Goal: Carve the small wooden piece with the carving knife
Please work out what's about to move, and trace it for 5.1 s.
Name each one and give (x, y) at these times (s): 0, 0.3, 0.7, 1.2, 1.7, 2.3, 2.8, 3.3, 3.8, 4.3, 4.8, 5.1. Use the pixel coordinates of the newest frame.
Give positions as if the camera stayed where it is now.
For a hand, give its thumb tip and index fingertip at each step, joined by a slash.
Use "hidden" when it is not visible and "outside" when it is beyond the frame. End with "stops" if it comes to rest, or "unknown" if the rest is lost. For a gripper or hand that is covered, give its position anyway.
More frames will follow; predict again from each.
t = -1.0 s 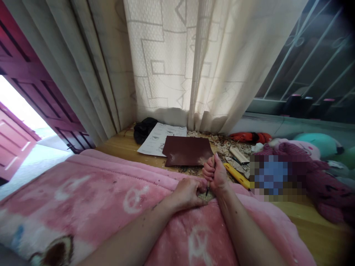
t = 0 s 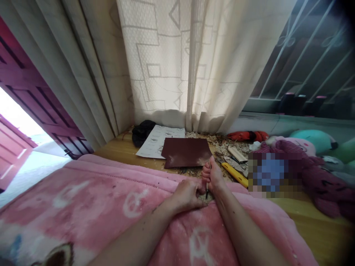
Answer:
left hand: (204, 205)/(201, 200) (204, 205)/(200, 199) (204, 203)/(199, 199) (203, 203)/(200, 198) (202, 201)/(200, 194) (204, 204)/(198, 194) (205, 204)/(196, 194) (203, 204)/(198, 195) (203, 203)/(195, 194) (203, 203)/(197, 197) (203, 201)/(197, 200) (205, 200)/(197, 201)
right hand: (212, 156)/(209, 167) (218, 156)/(216, 167) (218, 156)/(216, 166) (218, 154)/(216, 166) (221, 155)/(218, 167) (219, 155)/(217, 166) (218, 155)/(216, 166) (216, 153)/(213, 165) (218, 153)/(215, 166) (215, 152)/(212, 166) (199, 154)/(201, 167) (197, 156)/(198, 169)

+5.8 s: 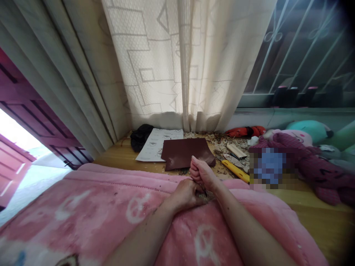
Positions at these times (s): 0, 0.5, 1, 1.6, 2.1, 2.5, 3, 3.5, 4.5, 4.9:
carving knife: (204, 188) (215, 185) (213, 183) (213, 182) (213, 180) (214, 180) (211, 182) stops
left hand: (205, 201)/(199, 202) (206, 202)/(205, 196) (205, 200)/(207, 193) (207, 201)/(210, 190) (209, 197)/(209, 190) (206, 189)/(204, 195) (208, 201)/(207, 192) (206, 201)/(204, 195) (205, 199)/(204, 198) (206, 202)/(205, 196)
right hand: (193, 157)/(196, 169) (213, 152)/(215, 166) (219, 151)/(218, 162) (218, 151)/(217, 162) (221, 150)/(220, 161) (222, 150)/(220, 161) (220, 152)/(218, 163) stops

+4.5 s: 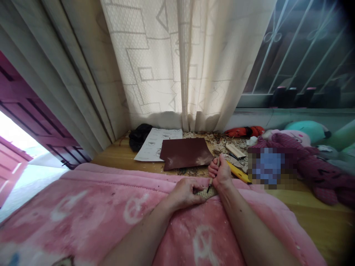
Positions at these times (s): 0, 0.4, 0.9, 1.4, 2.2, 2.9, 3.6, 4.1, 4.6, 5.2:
right hand: (221, 153)/(218, 163) (220, 154)/(217, 163) (222, 154)/(217, 165) (220, 155)/(215, 166) (210, 154)/(209, 165) (222, 154)/(218, 165) (221, 154)/(216, 165) (216, 153)/(212, 166) (211, 154)/(210, 165) (220, 154)/(216, 164)

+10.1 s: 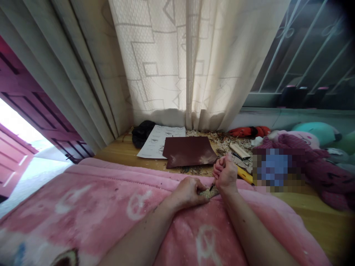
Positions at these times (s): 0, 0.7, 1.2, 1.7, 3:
right hand: (229, 152)/(223, 164) (228, 153)/(221, 165) (226, 155)/(220, 166) (221, 153)/(216, 164) (221, 153)/(217, 165)

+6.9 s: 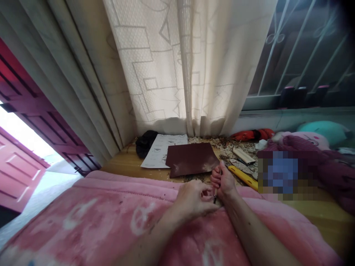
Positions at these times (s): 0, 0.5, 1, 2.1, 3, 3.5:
left hand: (220, 206)/(216, 194) (215, 216)/(212, 205) (215, 211)/(211, 207) (216, 208)/(211, 208) (216, 208)/(212, 207) (217, 209)/(213, 207)

